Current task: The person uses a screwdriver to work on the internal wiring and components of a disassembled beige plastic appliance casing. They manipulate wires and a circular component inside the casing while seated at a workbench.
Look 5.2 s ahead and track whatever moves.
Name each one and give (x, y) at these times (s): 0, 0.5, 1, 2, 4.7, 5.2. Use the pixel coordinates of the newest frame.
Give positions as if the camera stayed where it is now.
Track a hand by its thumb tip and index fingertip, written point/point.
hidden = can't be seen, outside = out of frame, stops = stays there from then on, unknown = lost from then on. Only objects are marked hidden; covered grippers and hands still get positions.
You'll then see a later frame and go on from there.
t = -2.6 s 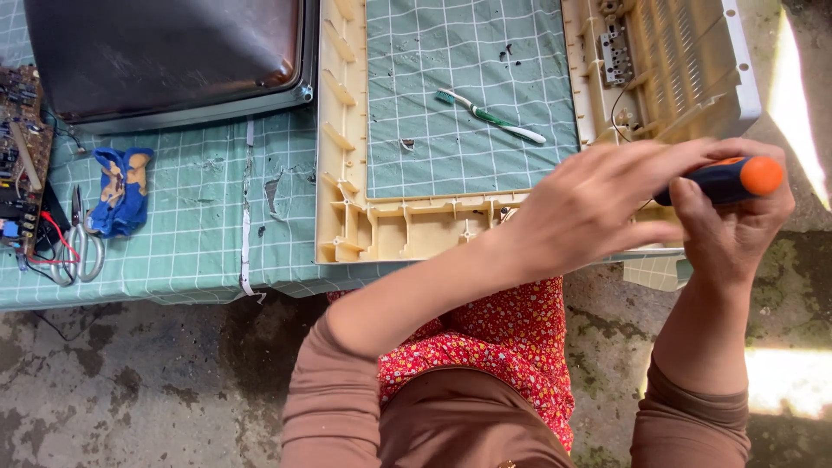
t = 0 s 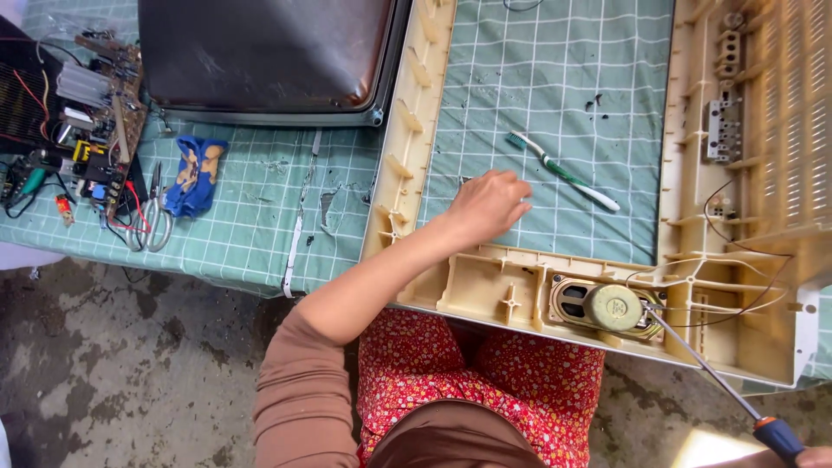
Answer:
screwdriver with blue and orange handle: hidden hidden (733, 402) (741, 421) hidden hidden
small dark screw: (598, 99) (598, 99) (605, 103) (583, 278) (583, 283) (579, 285)
left hand: (522, 205)/(522, 197) (599, 106)/(589, 104) (595, 123)/(591, 121) (566, 274)/(581, 273) (570, 285)/(589, 279) (570, 289)/(584, 281)

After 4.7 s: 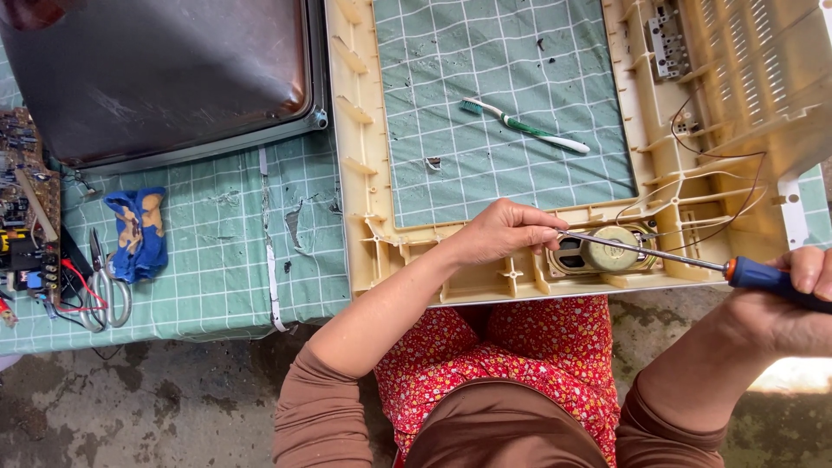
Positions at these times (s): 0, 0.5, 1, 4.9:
left hand: (550, 237)/(566, 226) (551, 241)/(562, 230) (553, 235)/(550, 233) (656, 272)/(635, 284)

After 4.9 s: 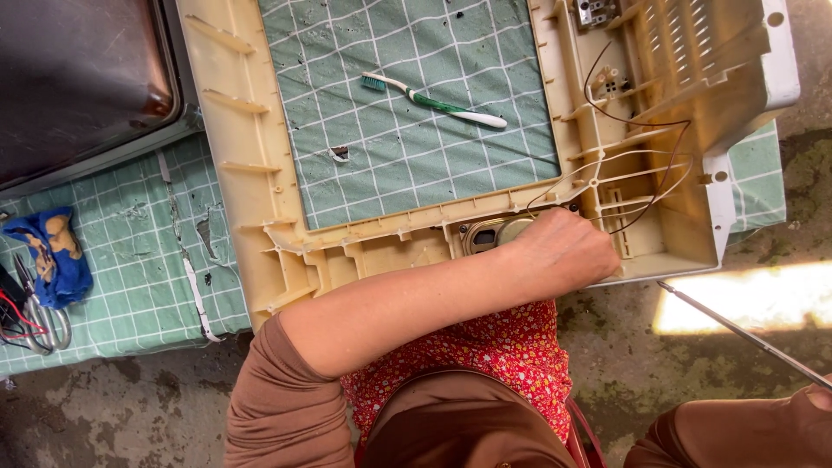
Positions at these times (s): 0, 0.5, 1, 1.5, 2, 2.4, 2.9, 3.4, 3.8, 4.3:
screwdriver with blue and orange handle: hidden (741, 356) (702, 359) (706, 364) (714, 363) (713, 351) (725, 323) (741, 308) (742, 308) (736, 305)
small dark screw: hidden hidden (520, 239) (521, 242) (523, 246) (528, 249) (535, 231) (597, 235) (616, 259) (608, 265)
left hand: (599, 247)/(577, 261) (576, 263)/(580, 266) (508, 234)/(516, 244) (509, 238)/(517, 248) (510, 243)/(521, 247) (514, 246)/(524, 249) (518, 226)/(537, 229) (514, 226)/(534, 220) (505, 236)/(525, 232) (502, 245)/(523, 239)

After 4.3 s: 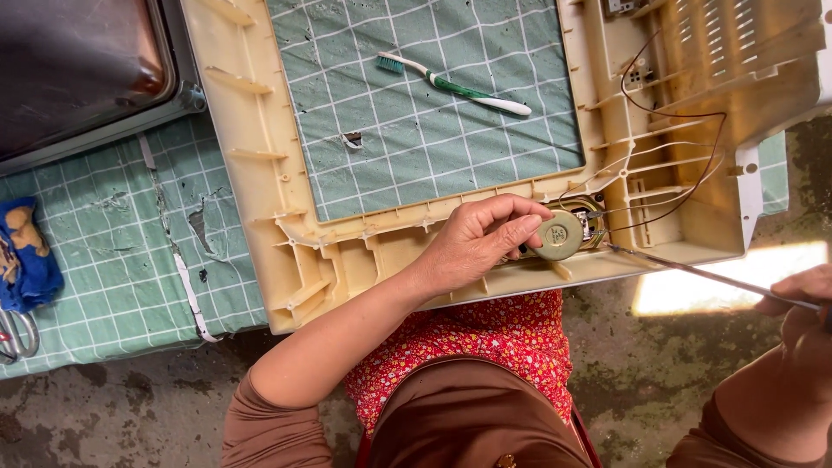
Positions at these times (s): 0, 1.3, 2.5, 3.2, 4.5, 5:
screwdriver with blue and orange handle: (734, 282) (739, 338) (745, 359) (754, 332) hidden hidden
left hand: (531, 225)/(549, 219) (602, 249)/(593, 253) (561, 255)/(569, 236) (627, 309)/(621, 313) (603, 452)/(599, 456) (465, 347)/(463, 321)
right hand: outside/(793, 294) (777, 395)/(793, 372) (700, 361)/(712, 313) (820, 400)/(797, 399) unknown

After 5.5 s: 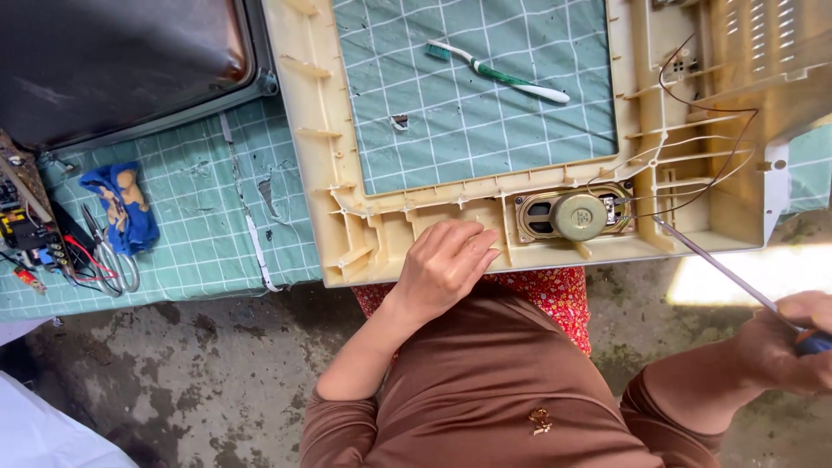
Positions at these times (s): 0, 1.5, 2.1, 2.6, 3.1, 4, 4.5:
screwdriver with blue and orange handle: (754, 292) (766, 311) (763, 342) (744, 336) (696, 334) (698, 324) (686, 312)
left hand: (493, 247)/(493, 231) (521, 233)/(523, 216) (521, 233)/(522, 217) (520, 232)/(522, 215) (520, 233)/(522, 215) (521, 233)/(522, 217) (569, 166)/(582, 154)
right hand: (827, 307)/outside (721, 297)/(713, 263) (760, 351)/(738, 322) (705, 325)/(696, 295) (652, 318)/(666, 286) (654, 300)/(669, 273) (641, 285)/(658, 263)

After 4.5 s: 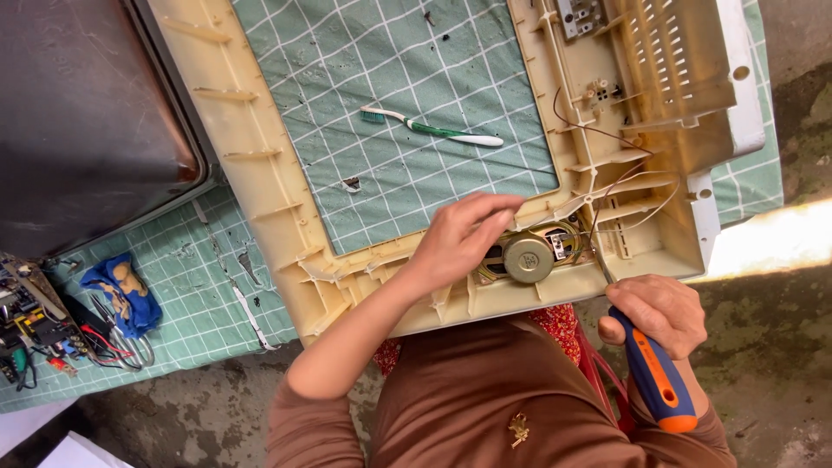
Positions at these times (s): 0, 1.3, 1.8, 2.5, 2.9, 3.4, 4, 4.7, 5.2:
screwdriver with blue and orange handle: (641, 344) (638, 336) (646, 335) (651, 331) (652, 328) (643, 333) (640, 331) (646, 336) (661, 328)
left hand: (507, 218)/(520, 201) (571, 183)/(583, 179) stops
right hand: (596, 320)/(612, 295) (598, 298)/(609, 284) (603, 304)/(616, 285) (607, 301)/(620, 281) (607, 297)/(620, 278) (603, 298)/(614, 283) (601, 295)/(612, 282) (605, 299)/(617, 284) (622, 290)/(630, 276)

